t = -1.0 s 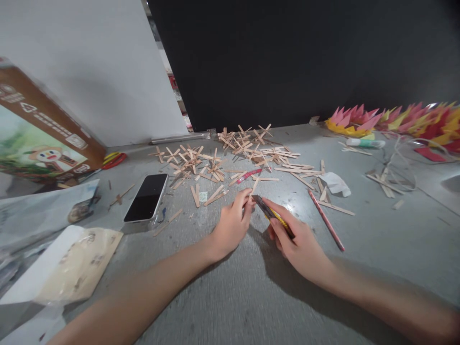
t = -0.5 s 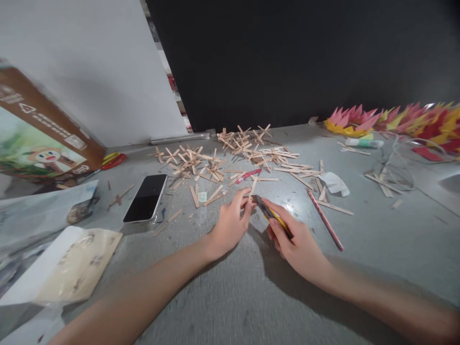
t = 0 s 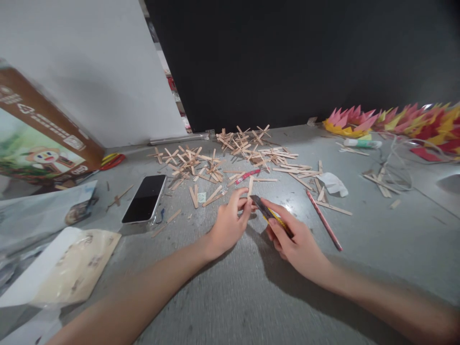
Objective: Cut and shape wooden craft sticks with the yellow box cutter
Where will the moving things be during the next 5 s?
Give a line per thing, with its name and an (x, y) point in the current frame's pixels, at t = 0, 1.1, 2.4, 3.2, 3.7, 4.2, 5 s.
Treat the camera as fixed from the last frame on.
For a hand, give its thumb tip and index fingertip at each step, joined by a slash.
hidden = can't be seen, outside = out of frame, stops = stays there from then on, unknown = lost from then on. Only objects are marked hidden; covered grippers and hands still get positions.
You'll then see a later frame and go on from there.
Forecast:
yellow and black box cutter: (273, 217) (301, 209) (285, 215) (292, 218) (290, 218) (301, 196) (285, 207)
wooden craft stick: (250, 191) (271, 222) (270, 223) (272, 225) (272, 225) (271, 224) (252, 194)
left hand: (253, 201)/(251, 193) (267, 226)/(264, 227) (266, 226)/(264, 227) (266, 226)/(263, 227) (266, 227)/(264, 228) (265, 225)/(263, 227) (249, 202)/(251, 204)
right hand: (270, 220)/(261, 203) (295, 214)/(296, 218) (287, 214)/(301, 220) (290, 219)/(305, 226) (289, 219)/(303, 226) (293, 200)/(297, 204) (283, 215)/(278, 195)

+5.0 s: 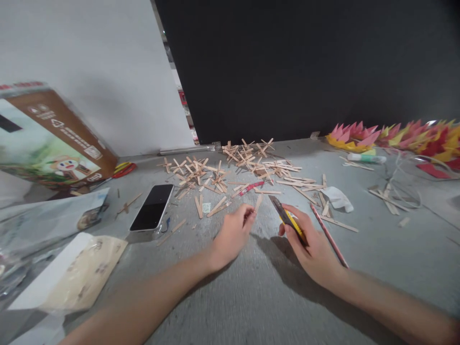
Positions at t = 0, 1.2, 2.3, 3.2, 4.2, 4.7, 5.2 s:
yellow and black box cutter: (289, 220) (276, 235) (280, 227) (279, 236) (280, 229) (277, 234) (277, 233)
right hand: (287, 229)/(282, 209) (280, 242)/(266, 219) (279, 230)/(266, 214) (277, 230)/(265, 215) (282, 235)/(266, 215) (282, 243)/(267, 217) (283, 243)/(267, 216)

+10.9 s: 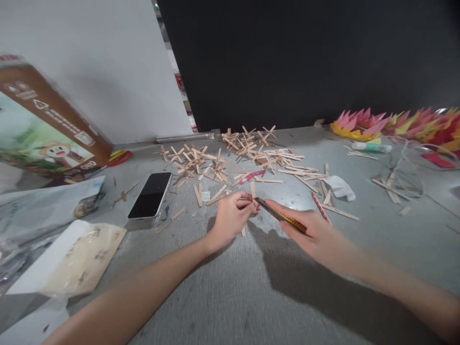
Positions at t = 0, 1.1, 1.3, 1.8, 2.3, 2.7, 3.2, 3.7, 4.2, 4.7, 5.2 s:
yellow and black box cutter: (282, 218) (289, 210) (289, 211) (287, 217) (285, 220) (284, 215) (287, 209) (281, 212) (279, 214) (279, 214) (276, 224)
right hand: (283, 224)/(267, 202) (290, 217)/(271, 199) (290, 217)/(270, 200) (291, 222)/(264, 202) (296, 224)/(264, 208) (298, 224)/(264, 209) (287, 215)/(271, 193) (279, 215)/(269, 201) (279, 219)/(267, 203) (275, 217)/(267, 208) (273, 216)/(267, 211)

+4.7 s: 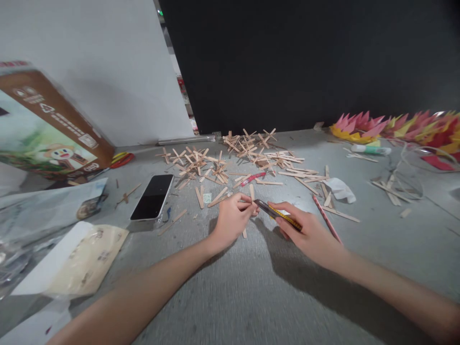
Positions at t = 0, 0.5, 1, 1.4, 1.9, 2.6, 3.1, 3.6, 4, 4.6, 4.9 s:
yellow and black box cutter: (280, 216) (277, 225) (284, 220) (287, 209) (286, 206) (283, 214) (281, 216) stops
left hand: (258, 204)/(251, 205) (256, 204)/(250, 204) (258, 204)/(251, 203) (260, 201)/(255, 203) (251, 192)/(247, 203) (248, 191)/(245, 209) (254, 196)/(257, 210) (256, 197)/(258, 213) (254, 202)/(255, 215) stops
right hand: (276, 219)/(268, 209) (274, 218)/(268, 213) (281, 211)/(272, 209) (282, 211)/(276, 200) (282, 209)/(277, 201) (288, 221)/(279, 203) (284, 226)/(272, 204) (283, 227)/(272, 204) (283, 228)/(271, 206) (281, 228)/(269, 207) (281, 223)/(270, 208)

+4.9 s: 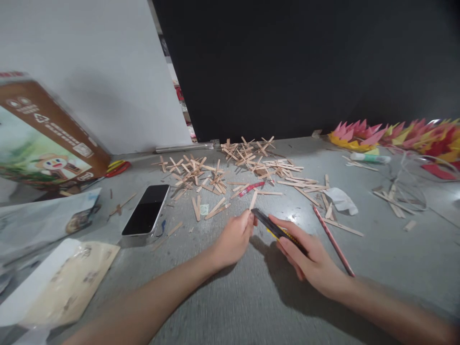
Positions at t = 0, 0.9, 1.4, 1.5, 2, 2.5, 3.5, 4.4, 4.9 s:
yellow and black box cutter: (279, 232) (296, 218) (298, 219) (298, 220) (297, 217) (282, 242) (276, 239) (284, 237) (292, 230)
wooden craft stick: (252, 204) (272, 229) (271, 235) (271, 235) (271, 233) (267, 233) (267, 232) (269, 222) (269, 231)
left hand: (253, 215)/(253, 229) (270, 236)/(257, 250) (268, 234)/(259, 250) (269, 234)/(259, 249) (266, 228)/(265, 249) unknown
right hand: (281, 240)/(269, 221) (279, 229)/(278, 224) (279, 226)/(280, 234) (279, 226)/(280, 234) (279, 225)/(279, 231) (283, 240)/(268, 232) (286, 238)/(271, 234) (285, 235)/(276, 232) (278, 228)/(283, 232)

